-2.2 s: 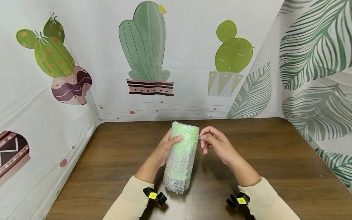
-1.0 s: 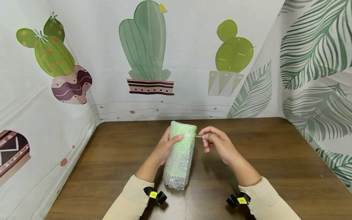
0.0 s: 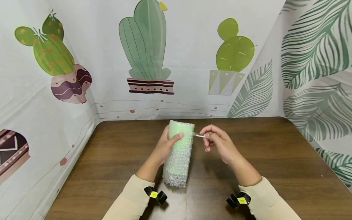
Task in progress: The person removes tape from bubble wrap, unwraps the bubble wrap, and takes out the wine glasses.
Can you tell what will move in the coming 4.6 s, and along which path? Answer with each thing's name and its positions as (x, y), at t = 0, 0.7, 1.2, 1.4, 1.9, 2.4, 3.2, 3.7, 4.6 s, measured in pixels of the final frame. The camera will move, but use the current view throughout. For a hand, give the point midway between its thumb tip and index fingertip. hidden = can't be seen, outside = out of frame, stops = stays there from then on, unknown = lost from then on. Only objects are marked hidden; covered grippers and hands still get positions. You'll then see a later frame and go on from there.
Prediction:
green wine glass in bubble wrap: (178, 153) (180, 153) (180, 152) (181, 152) (187, 151) (193, 151) stops
strip of clear tape: (199, 135) (197, 135) (196, 134) (196, 134) (198, 131) (199, 130) hidden hidden (188, 144)
right hand: (205, 135) (200, 137) (198, 135) (198, 135) (202, 131) (203, 132) (191, 143) stops

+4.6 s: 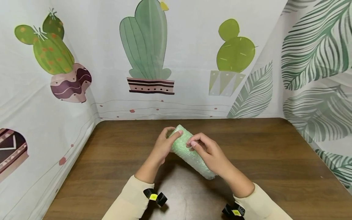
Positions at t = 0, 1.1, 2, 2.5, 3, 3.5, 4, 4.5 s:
green wine glass in bubble wrap: (193, 153) (192, 152) (180, 157) (178, 159) (175, 160) (173, 158) stops
strip of clear tape: (189, 145) (199, 132) (198, 132) (197, 133) (196, 134) (192, 134) (192, 132) (194, 135)
left hand: (181, 130) (177, 126) (174, 130) (173, 131) (172, 132) (168, 132) stops
right hand: (192, 145) (203, 133) (204, 133) (204, 134) (202, 136) stops

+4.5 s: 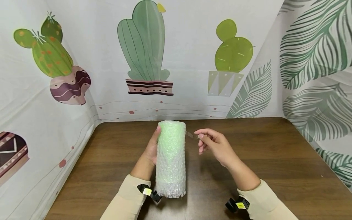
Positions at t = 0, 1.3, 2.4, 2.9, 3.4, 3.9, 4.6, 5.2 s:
left hand: (166, 132) (170, 134) (174, 136) stops
right hand: (199, 135) (196, 141) (197, 141) (197, 140) (198, 139) (199, 139) (200, 140) (202, 138)

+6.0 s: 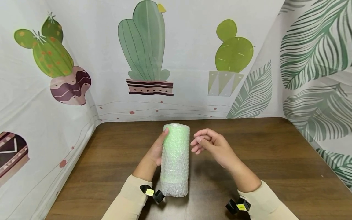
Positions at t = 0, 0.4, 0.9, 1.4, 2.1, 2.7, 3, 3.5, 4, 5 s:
green wine glass in bubble wrap: (175, 160) (176, 160) (182, 161) (188, 162) (189, 164) (189, 164) (185, 164) (187, 161) (193, 162) (191, 165)
left hand: (175, 134) (175, 134) (180, 136) (181, 137) (182, 140) (182, 138) (181, 138) (180, 137) (183, 139) (187, 137)
right hand: (198, 139) (197, 140) (197, 143) (198, 144) (201, 145) (199, 145) (198, 146) (205, 145) (204, 144) (193, 145)

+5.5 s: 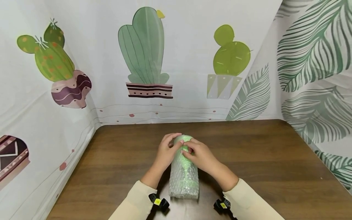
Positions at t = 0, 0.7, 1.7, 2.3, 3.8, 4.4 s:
left hand: (184, 137) (179, 139) (174, 140) (172, 139) (166, 140) (163, 141)

